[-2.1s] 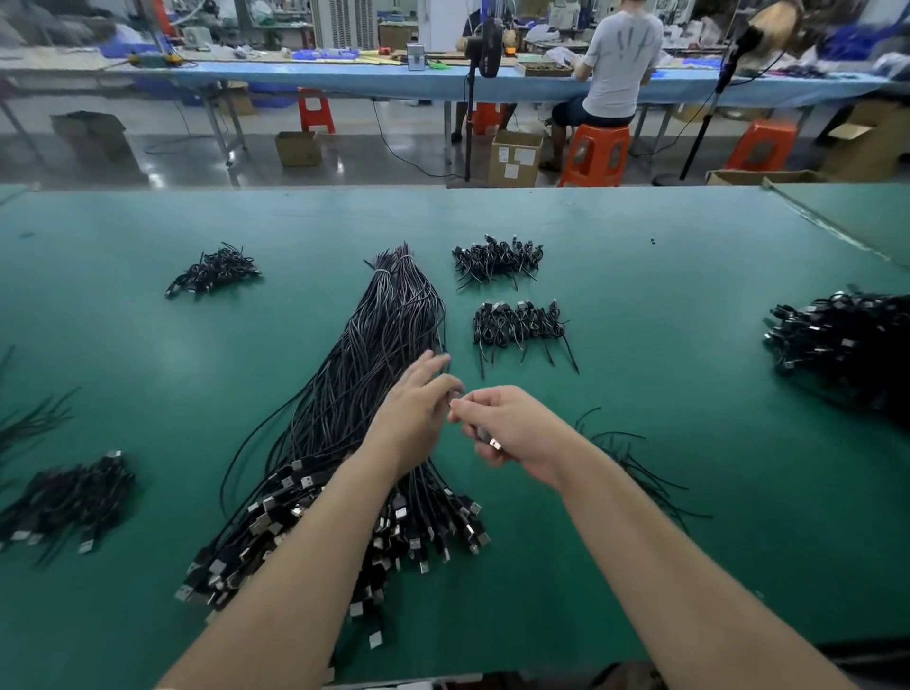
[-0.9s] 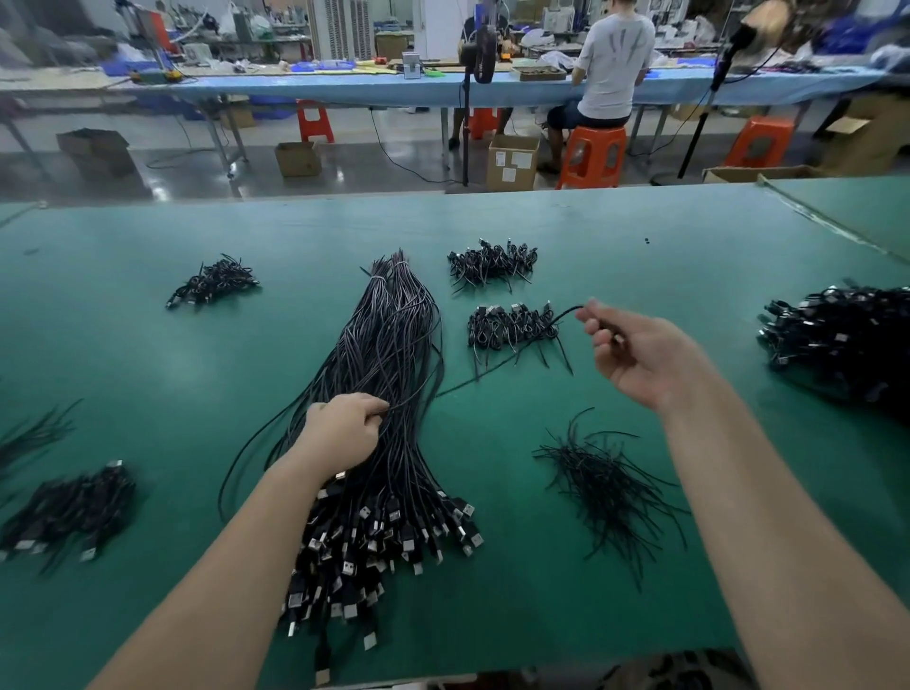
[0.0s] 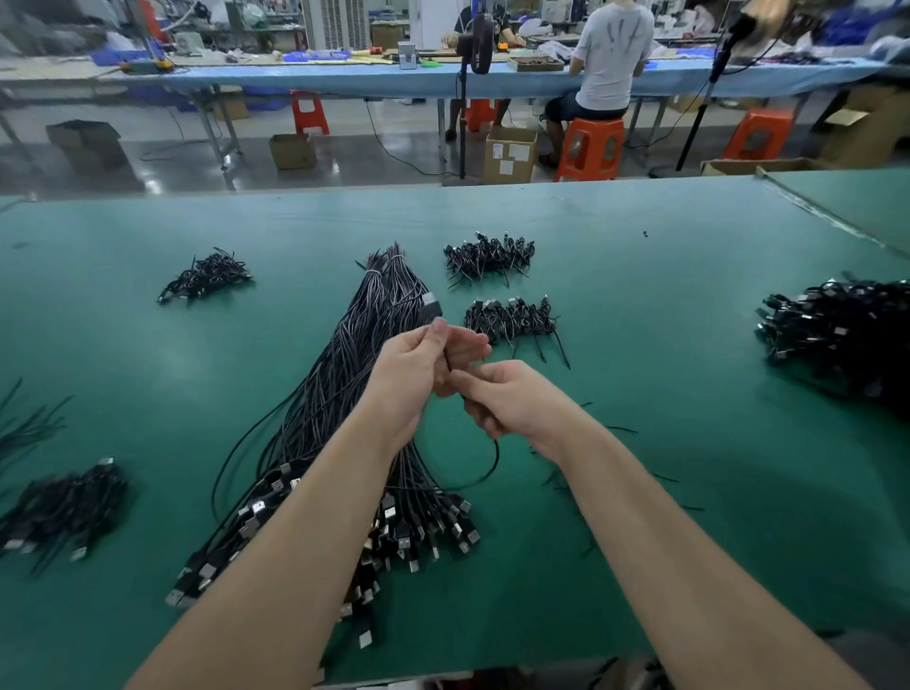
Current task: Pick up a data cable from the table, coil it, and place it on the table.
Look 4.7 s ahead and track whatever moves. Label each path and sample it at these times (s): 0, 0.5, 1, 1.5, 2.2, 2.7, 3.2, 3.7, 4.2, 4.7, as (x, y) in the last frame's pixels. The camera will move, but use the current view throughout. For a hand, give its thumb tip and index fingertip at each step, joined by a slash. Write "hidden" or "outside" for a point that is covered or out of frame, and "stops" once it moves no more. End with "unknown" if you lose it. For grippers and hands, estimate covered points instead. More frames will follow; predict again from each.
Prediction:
black USB data cable: (491, 467) (474, 468) (472, 443) (482, 394) (421, 403) (412, 401) (409, 401) (424, 415) (407, 401) (396, 395)
left hand: (442, 323)/(476, 341) (398, 305)/(436, 325) (449, 370)/(470, 395) (434, 378)/(456, 382) (398, 360)/(429, 359) (373, 344)/(403, 333) (375, 348)/(410, 337) (427, 426)/(449, 436) (393, 371)/(421, 369) (376, 356)/(404, 352)
right hand: (452, 375)/(445, 397) (442, 395)/(458, 422) (457, 361)/(464, 382) (443, 348)/(453, 386) (425, 404)/(443, 438) (426, 414)/(435, 445) (418, 423)/(426, 445) (436, 376)/(437, 406) (415, 394)/(423, 425) (409, 410)/(417, 437)

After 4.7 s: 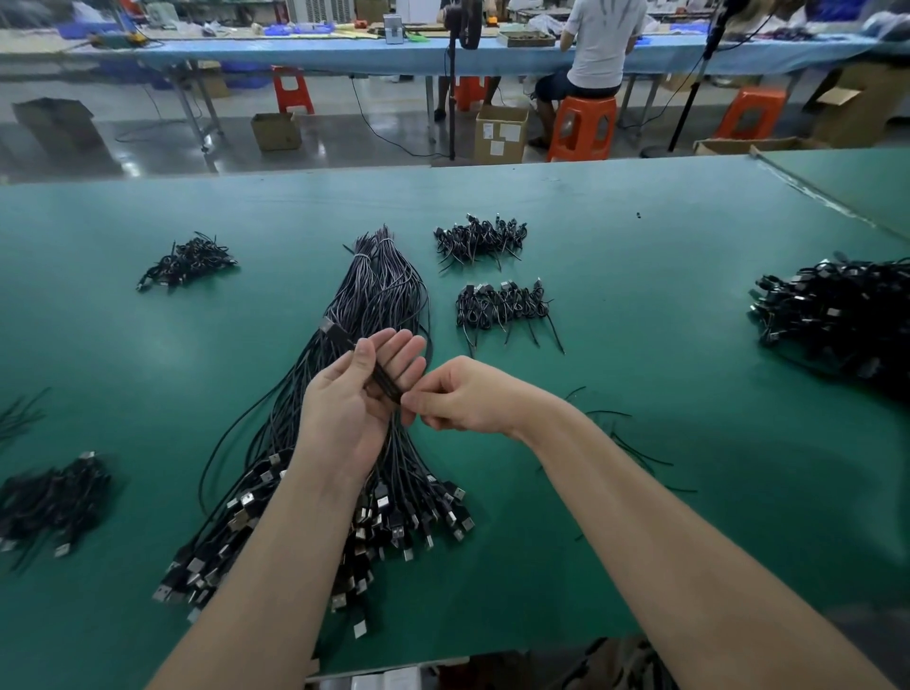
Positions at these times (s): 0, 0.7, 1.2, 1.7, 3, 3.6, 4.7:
black USB data cable: (387, 383) (411, 385) (407, 387) (401, 379) (432, 388) (433, 395) (430, 400)
left hand: (365, 343)/(394, 339) (416, 381)/(441, 396) (396, 351)/(419, 352) (388, 336)/(412, 333) (435, 382)/(459, 395) (429, 376)/(447, 394) (428, 381)/(424, 406)
right hand: (401, 398)/(409, 426) (421, 343)/(427, 370) (410, 384)/(410, 414) (411, 401)/(401, 409) (423, 420)/(430, 403) (428, 411)/(431, 421) (436, 401)/(431, 423)

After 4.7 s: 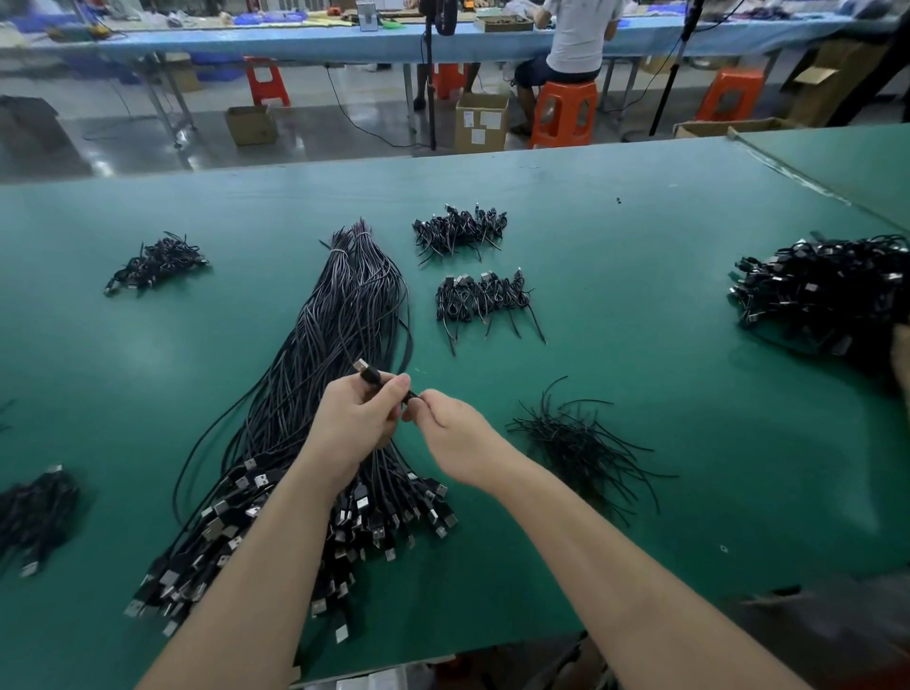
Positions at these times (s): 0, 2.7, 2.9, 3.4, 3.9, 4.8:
black USB data cable: (407, 397) (449, 407) (447, 409) stops
left hand: (403, 378)/(400, 403) (427, 371)/(431, 358) (397, 419)/(404, 406) (423, 430)/(444, 423) (438, 411)/(444, 430) (434, 420)/(428, 425)
right hand: (412, 398)/(409, 420) (451, 414)/(449, 442) (450, 415)/(449, 446) (446, 415)/(439, 447) (441, 414)/(435, 447) (449, 422)/(449, 445)

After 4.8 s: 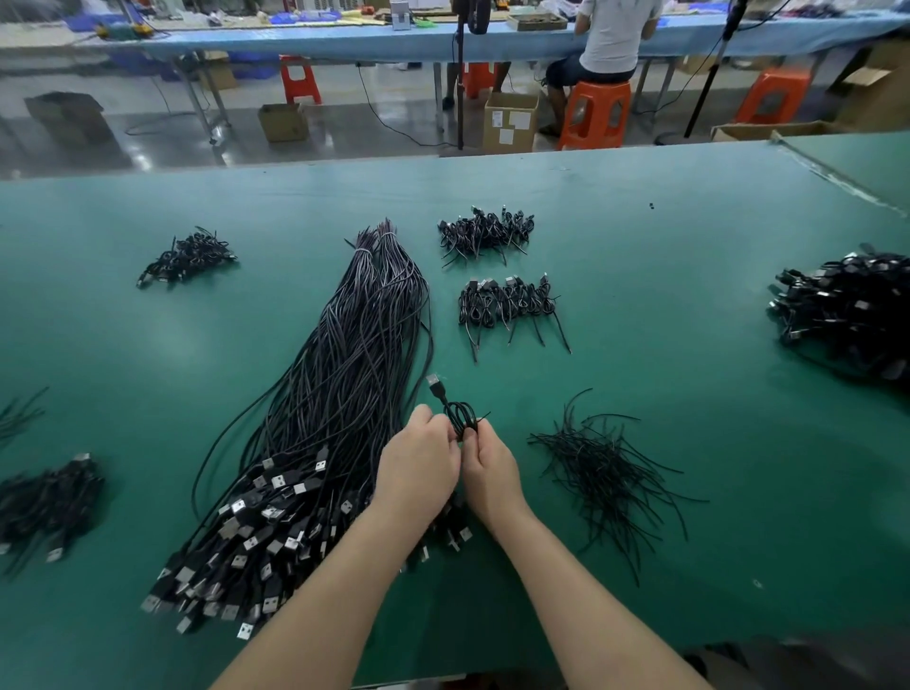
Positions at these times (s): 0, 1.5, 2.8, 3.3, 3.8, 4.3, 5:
black USB data cable: (462, 423) (456, 440) (446, 432) (445, 437) (438, 408) (473, 409) (458, 385)
black twist tie: (476, 421) (457, 431) hidden hidden hidden (452, 392) (452, 385)
left hand: (453, 429)/(446, 434) (450, 428)/(454, 432) (447, 435)/(454, 444) (440, 431)/(443, 437) (426, 411)/(429, 417) (447, 397)/(446, 402) (442, 386)/(443, 393)
right hand: (468, 431)/(468, 455) (449, 449)/(451, 461) (453, 468)/(449, 458) (447, 457)/(444, 458) (443, 425)/(430, 387) (452, 377)/(459, 378) (454, 375)/(455, 372)

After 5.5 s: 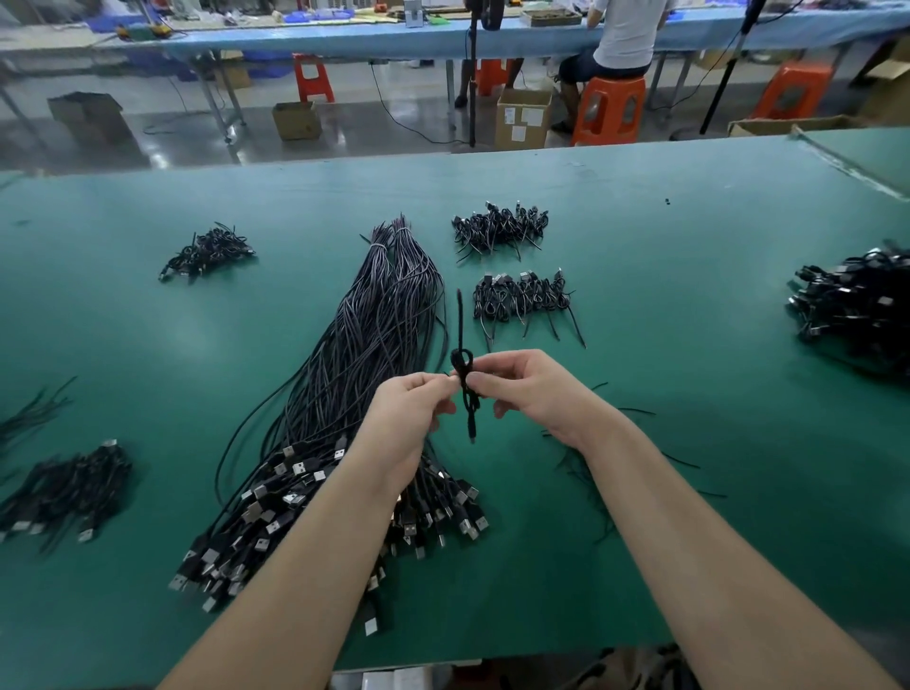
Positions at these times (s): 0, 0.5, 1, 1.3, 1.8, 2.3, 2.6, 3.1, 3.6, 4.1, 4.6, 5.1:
black USB data cable: (466, 381) (500, 384) (475, 376) (476, 390) (467, 384) (503, 409) (485, 389) (484, 392) (471, 382) (488, 390) (466, 364) (485, 384)
black twist tie: (461, 378) (477, 387) (471, 382) (474, 393) (460, 384) (482, 402) (471, 386) (474, 388) (465, 385) (475, 389) (459, 369) (474, 382)
left hand: (457, 379)/(461, 392) (463, 388)/(464, 396) (473, 390)/(470, 396) (465, 395)/(462, 402) (457, 383)/(453, 399) (471, 405)/(468, 412) (463, 385)/(460, 402) (462, 390)/(456, 399) (460, 386)/(453, 401) (461, 388)/(458, 398) (457, 372)/(458, 385) (461, 384)/(457, 393)
right hand: (468, 379)/(455, 375) (481, 380)/(469, 385) (479, 384)/(474, 374) (472, 392)/(475, 389) (475, 397)/(456, 380) (475, 390)/(480, 394) (487, 396)/(466, 382) (471, 376)/(474, 379) (468, 374)/(464, 375) (475, 375)/(467, 376) (468, 378)/(456, 366) (467, 368)/(473, 370)

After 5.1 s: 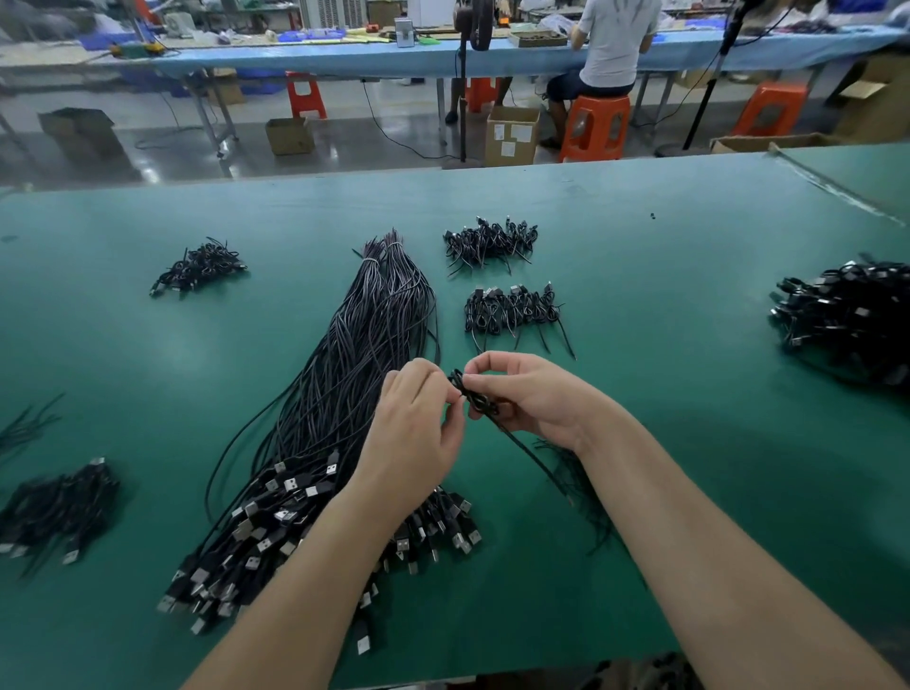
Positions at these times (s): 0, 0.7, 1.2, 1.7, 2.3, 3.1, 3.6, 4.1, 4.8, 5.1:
black USB data cable: (476, 397) (492, 409) (468, 380) (472, 401) (472, 388) (492, 298) (495, 296) (497, 317) hidden hidden
left hand: (452, 398)/(449, 407) (457, 396)/(457, 410) (455, 386)/(453, 402) (456, 402)/(453, 413) (467, 404)/(469, 411) (500, 301)/(497, 317) (500, 291)/(489, 305) (492, 338)/(468, 350) (489, 309)/(497, 307) (490, 329)/(490, 327)
right hand: (458, 381)/(464, 383) (461, 384)/(471, 388) (469, 388)/(460, 381) (465, 393)/(460, 412) (465, 383)/(462, 387) (479, 412)/(482, 410) (479, 417)/(481, 412) (472, 417)/(483, 410) (485, 419)/(481, 420) (479, 421)/(482, 414)

